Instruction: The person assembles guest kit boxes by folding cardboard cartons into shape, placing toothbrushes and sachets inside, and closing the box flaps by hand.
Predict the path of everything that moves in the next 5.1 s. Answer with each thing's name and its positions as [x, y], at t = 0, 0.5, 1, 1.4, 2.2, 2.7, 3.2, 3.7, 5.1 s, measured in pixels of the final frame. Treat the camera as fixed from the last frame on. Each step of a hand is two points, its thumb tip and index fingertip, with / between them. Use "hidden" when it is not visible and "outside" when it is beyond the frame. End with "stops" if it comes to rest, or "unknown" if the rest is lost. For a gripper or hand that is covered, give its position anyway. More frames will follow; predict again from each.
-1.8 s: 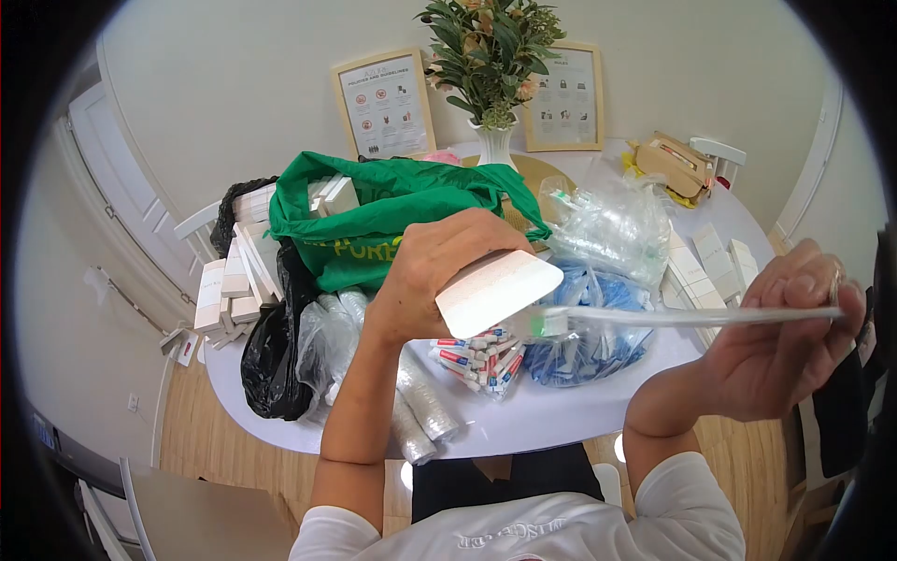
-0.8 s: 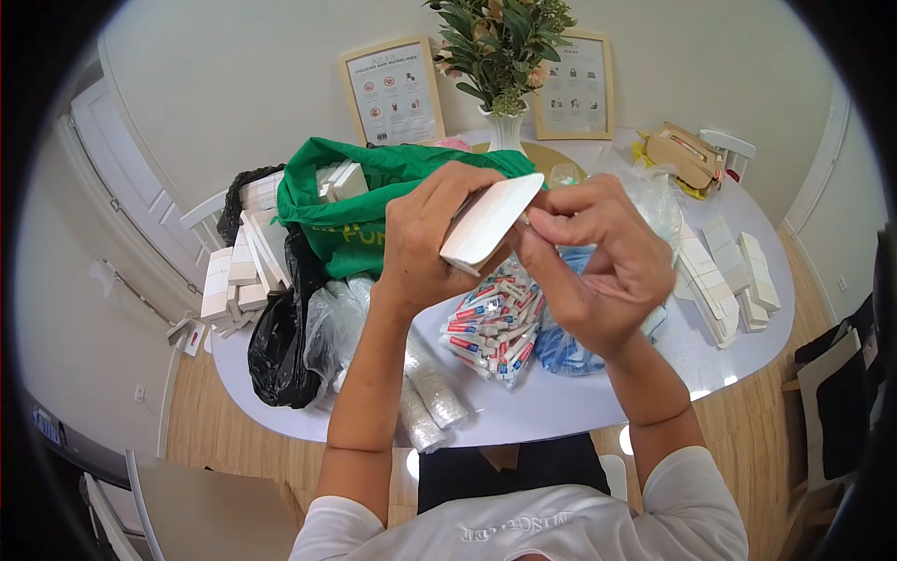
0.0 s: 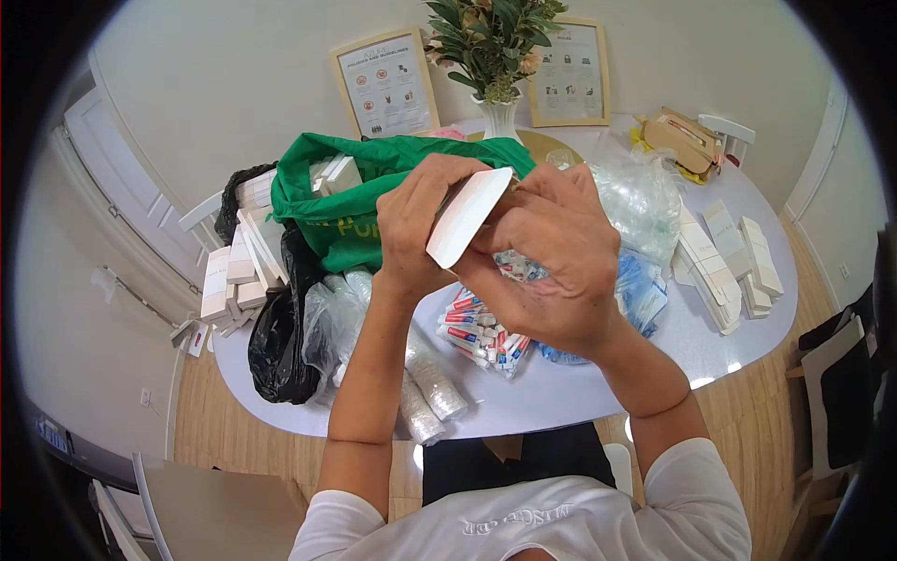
white Guest Kit box: [467, 219] [464, 226] [482, 217] [370, 144] [193, 220] [222, 203] [267, 358] [457, 244] [486, 242]
small clear-wrapped white sachet: hidden hidden hidden hidden hidden hidden [323, 169] [499, 264] hidden
left hand: [501, 212]/[480, 170] [501, 226]/[486, 180] [478, 232]/[475, 183] [398, 172]/[379, 144] [221, 233]/[186, 234] [231, 214]/[216, 203] [304, 372]/[294, 300] [463, 258]/[471, 196] [454, 184]/[504, 175]
right hand: [469, 253]/[493, 252] [468, 297]/[456, 253] [463, 261]/[442, 235] [635, 122]/[608, 94] [265, 324]/[271, 321] [273, 326]/[278, 322] [333, 169]/[332, 159] [533, 281]/[544, 266] [502, 198]/[497, 194]

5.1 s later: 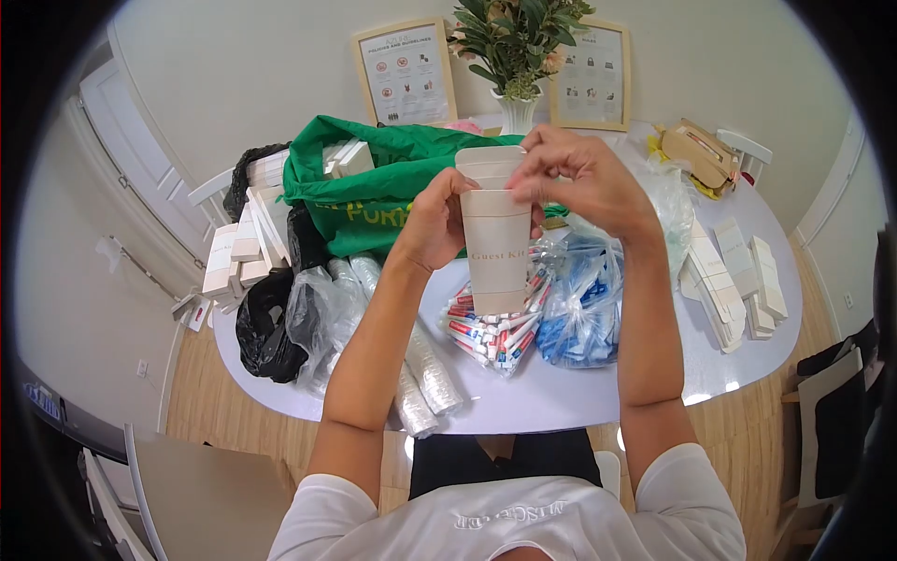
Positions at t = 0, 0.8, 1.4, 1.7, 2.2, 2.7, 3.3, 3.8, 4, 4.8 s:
white Guest Kit box: [496, 238] [507, 248] [505, 250] [505, 249] [501, 247] [509, 248] [511, 251] [508, 249] stops
left hand: [469, 177]/[519, 172] [472, 181]/[524, 180] [464, 182]/[516, 184] [471, 183]/[484, 165] [479, 186]/[492, 169] [514, 187]/[523, 174] [524, 183]/[524, 174] [489, 209]/[483, 176] [488, 208]/[480, 173] [492, 214]/[484, 188]
right hand: [516, 195]/[512, 190] [516, 179]/[513, 173] [521, 184]/[522, 171] [528, 180]/[522, 169] [507, 236]/[499, 184] [519, 238]/[513, 197] [521, 240]/[509, 198] [515, 231]/[482, 161] [532, 240]/[492, 162] [531, 255]/[488, 181]

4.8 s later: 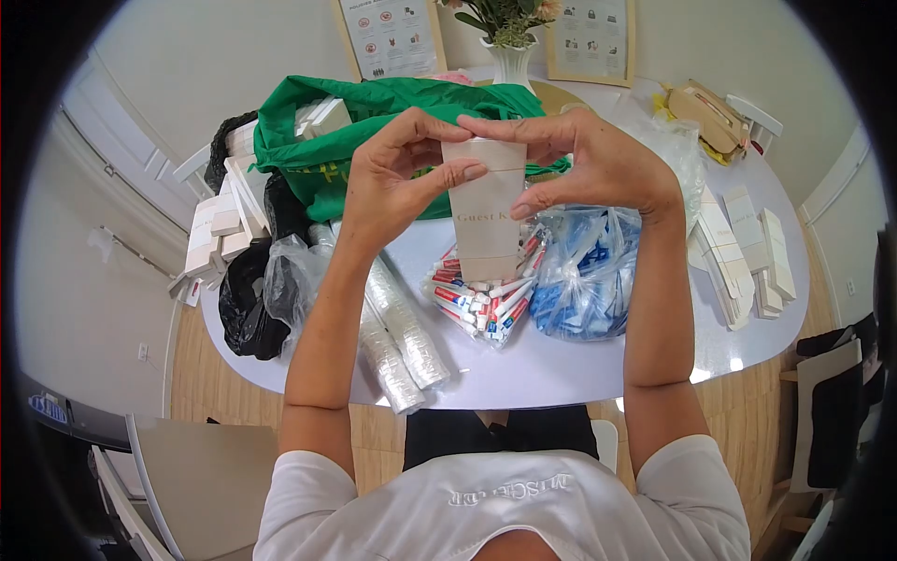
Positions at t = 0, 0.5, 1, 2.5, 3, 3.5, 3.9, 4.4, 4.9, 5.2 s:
white Guest Kit box: [486, 210] [491, 184] [609, 100] [777, 237] stops
white Guest Kit box: [723, 250] [723, 250] [723, 250] [717, 232] [732, 283] [777, 351] [761, 333] [755, 331] [743, 338] [744, 329]
left hand: [474, 170]/[463, 140] [486, 190]/[477, 153] [470, 141]/[445, 97] [707, 312]/[717, 304] [705, 313]/[718, 293] [698, 311]/[719, 292] [718, 293]/[724, 285] [727, 259]/[739, 242] [728, 253]/[722, 222] [733, 261]/[743, 244]
right hand: [520, 217]/[467, 131] [511, 109]/[510, 99] [677, 179]/[689, 141] [745, 263]/[745, 256] [759, 315]/[754, 299] [805, 385]/[805, 361] [787, 366]/[786, 348] [780, 370]/[778, 352] [767, 375]/[763, 364] [771, 366]/[769, 351]

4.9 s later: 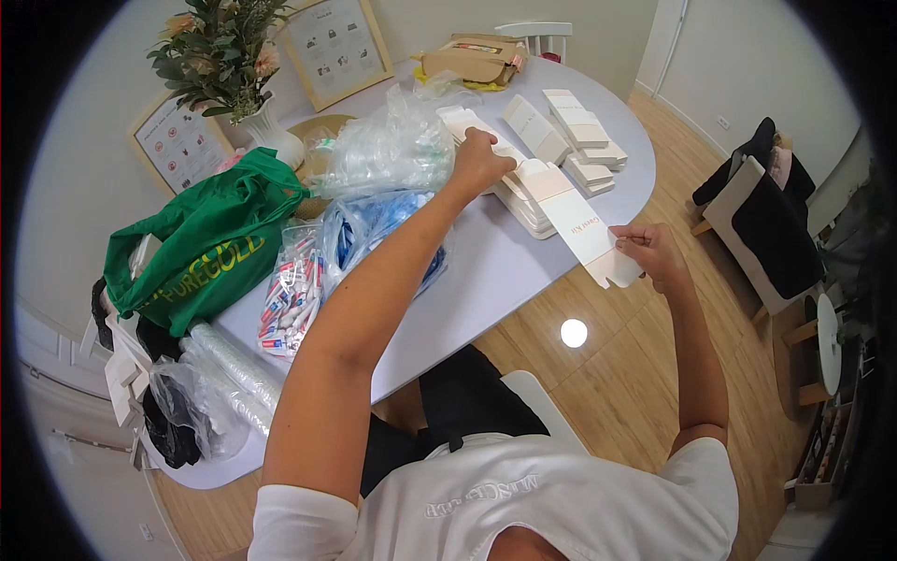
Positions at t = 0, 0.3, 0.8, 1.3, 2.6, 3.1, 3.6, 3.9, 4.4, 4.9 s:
white Guest Kit box: [576, 224] [569, 216] [568, 239] [159, 242] [138, 267] [124, 280] [148, 266] [152, 269] [145, 269] [129, 269]
left hand: [505, 162]/[485, 140] [511, 166]/[511, 145] [588, 143]/[582, 186] [157, 180]/[186, 170] [123, 230]/[153, 203] [117, 239]/[141, 210] [152, 227]/[161, 212] [153, 225]/[163, 212] [141, 228]/[152, 210] [143, 235]/[156, 214]
right hand: [618, 241]/[610, 234] [614, 230]/[607, 219] [643, 182]/[627, 173] [224, 324]/[174, 252] [196, 266]/[159, 249] [153, 283]/[159, 257] [179, 289]/[187, 277] [182, 277]/[184, 270] [186, 267]/[190, 268] [180, 270]/[165, 252]

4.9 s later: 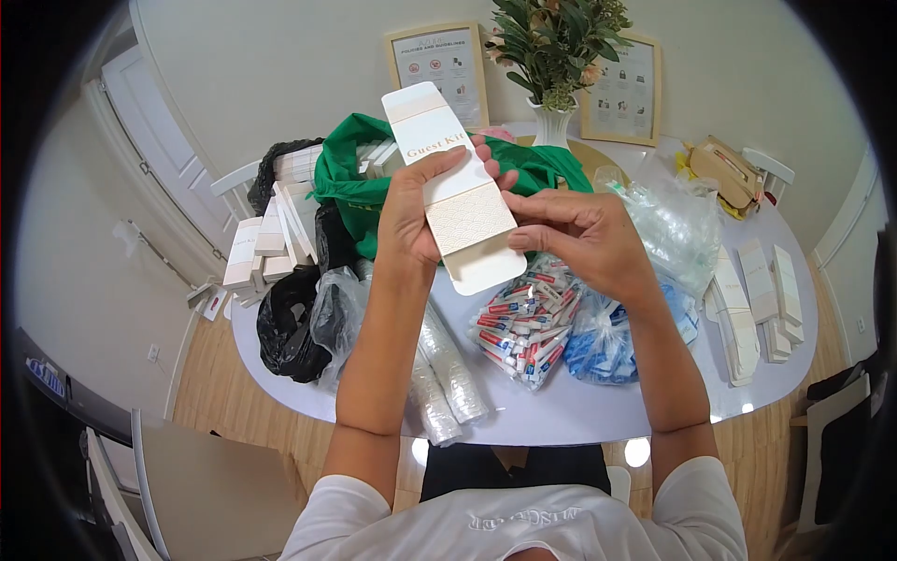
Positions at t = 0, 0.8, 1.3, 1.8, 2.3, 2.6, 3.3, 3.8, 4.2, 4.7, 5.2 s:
white Guest Kit box: [448, 175] [441, 158] [420, 161] [407, 169] [416, 168] [424, 162] [445, 155] [462, 147] [452, 146] [420, 170] [424, 166]
left hand: [462, 151]/[480, 141] [479, 159]/[491, 139] [479, 159]/[466, 140] [464, 159]/[453, 141] [464, 155]/[454, 137] [476, 159]/[467, 133] [490, 163]/[501, 142] [505, 169]/[512, 151] [498, 159]/[510, 144] [414, 130]/[430, 115] [434, 138]/[447, 123]
right hand: [520, 231]/[502, 195] [485, 252]/[518, 193] [494, 231]/[517, 176] [520, 203]/[522, 185] [521, 213]/[523, 198] [524, 212]/[529, 201] [512, 218]/[538, 205] [478, 246]/[541, 200] [497, 218]/[528, 186] [508, 196]/[477, 208] [536, 212]/[523, 214]

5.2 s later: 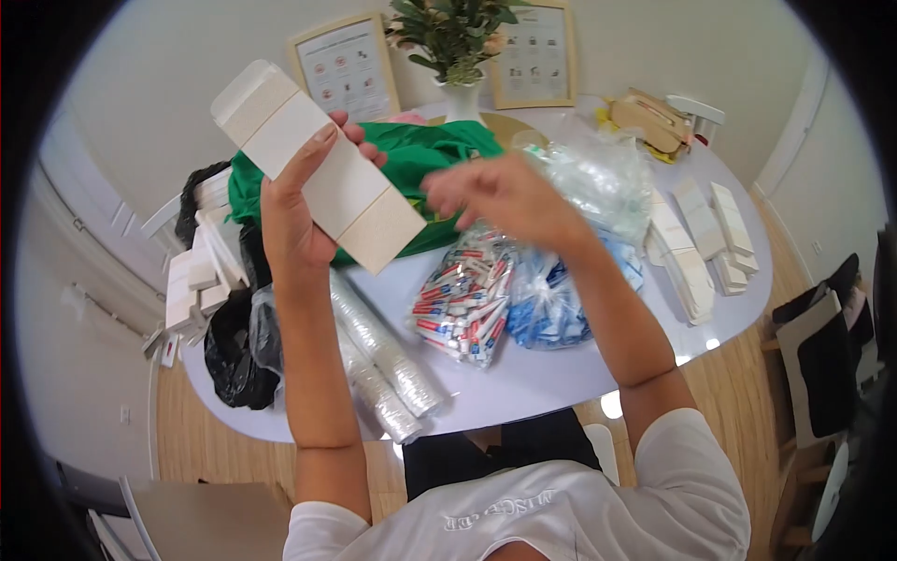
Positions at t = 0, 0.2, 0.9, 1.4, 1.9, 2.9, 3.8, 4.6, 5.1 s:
white Guest Kit box: [320, 165] [363, 167] [403, 179] [418, 182] [409, 185] [383, 182] [401, 188] [418, 168] [422, 181]
wrapped white toothbrush: hidden hidden [534, 126] [458, 128] [445, 127] [407, 139] [432, 152] [530, 11] [385, 107]
wrapped white toothbrush: hidden hidden [543, 125] [494, 140] [482, 137] [548, 140] hidden hidden hidden
left hand: [324, 135]/[339, 117] [387, 141]/[392, 125] [440, 163]/[445, 157] [448, 165]/[461, 139] [424, 149]/[445, 128] [385, 137]/[400, 118] [419, 152]/[432, 133] [461, 179]/[456, 149] [463, 173]/[459, 151]
right hand: [443, 188]/[431, 193] [524, 136]/[527, 130] [529, 82]/[527, 66] [451, 91]/[451, 76] [466, 85]/[453, 68] [545, 98]/[543, 76] [527, 146]/[514, 137] outside [375, 50]/[362, 43]

